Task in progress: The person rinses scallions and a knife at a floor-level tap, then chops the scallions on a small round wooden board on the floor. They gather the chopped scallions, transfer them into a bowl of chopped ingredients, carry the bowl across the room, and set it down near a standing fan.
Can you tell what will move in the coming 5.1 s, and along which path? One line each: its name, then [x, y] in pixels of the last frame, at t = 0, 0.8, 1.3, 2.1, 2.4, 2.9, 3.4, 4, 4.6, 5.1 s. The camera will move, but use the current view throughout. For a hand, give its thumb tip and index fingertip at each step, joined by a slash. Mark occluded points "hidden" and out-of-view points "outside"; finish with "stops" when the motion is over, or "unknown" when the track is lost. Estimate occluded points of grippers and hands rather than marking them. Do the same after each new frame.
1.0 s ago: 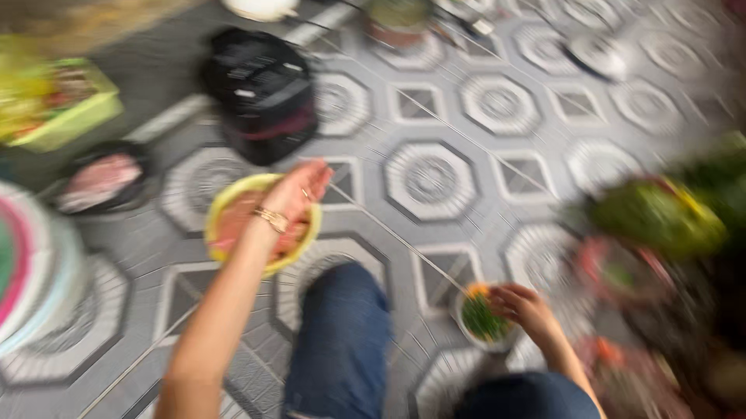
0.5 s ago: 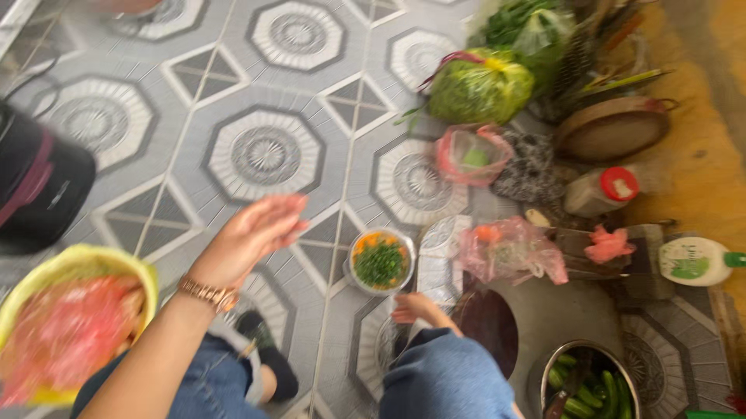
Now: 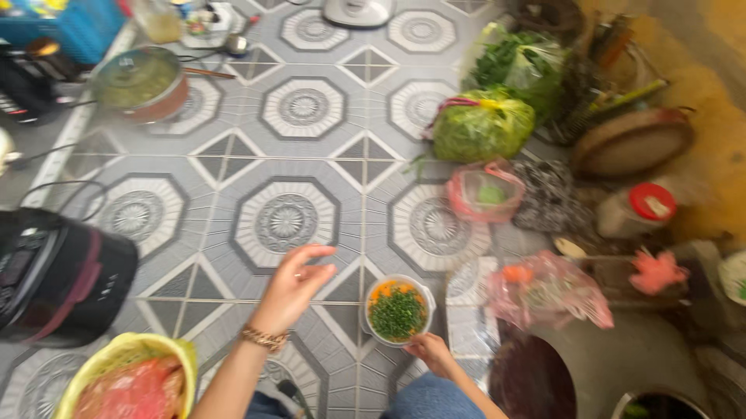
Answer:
clear plastic bowl of chopped scallions and egg: [397, 311] [334, 215] [255, 199] outside outside outside outside outside outside outside
left hand: [331, 271]/[331, 255] [276, 242]/[271, 233] [214, 236]/[200, 237] outside outside outside outside outside outside outside
right hand: [405, 331]/[403, 329] [348, 230]/[345, 235] [286, 204]/[286, 210] [48, 69]/[60, 87] outside outside outside outside outside outside

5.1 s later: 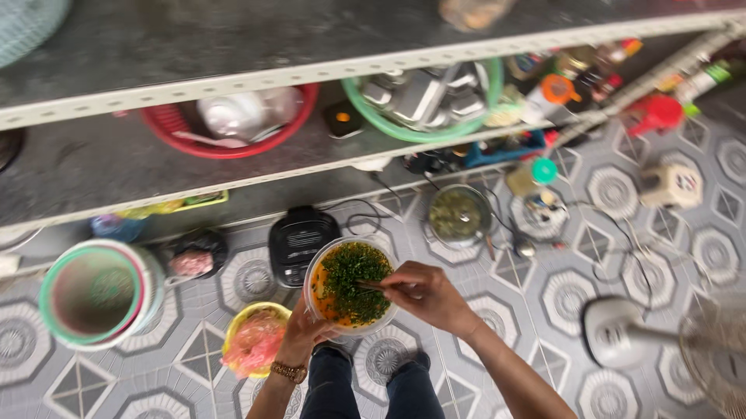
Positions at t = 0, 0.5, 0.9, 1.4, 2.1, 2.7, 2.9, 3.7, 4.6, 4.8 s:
clear plastic bowl of chopped scallions and egg: [351, 284] [467, 307] [533, 316] [545, 300] [502, 276] [503, 289] [515, 286] stops
pair of dark chopsticks: [380, 286] [492, 339] [518, 355] [515, 336] [525, 310] stops
grey standing fan: [676, 338] [676, 338] [676, 338] [676, 338] [676, 338] [676, 338] [676, 338] [679, 360] [690, 307] [686, 303]
left hand: [332, 321]/[323, 288] [450, 329]/[435, 293] [516, 334]/[506, 297] [533, 309]/[524, 295] [495, 285]/[487, 271] [494, 292]/[488, 284] [504, 292]/[500, 280] stops
right hand: [388, 291]/[384, 284] [542, 349]/[535, 337] [587, 367]/[578, 359] [591, 364]/[586, 347] [544, 271]/[538, 262] [538, 290]/[535, 274] [551, 289]/[551, 281] [638, 352]/[657, 367] [656, 296]/[675, 315] [656, 293]/[675, 309]

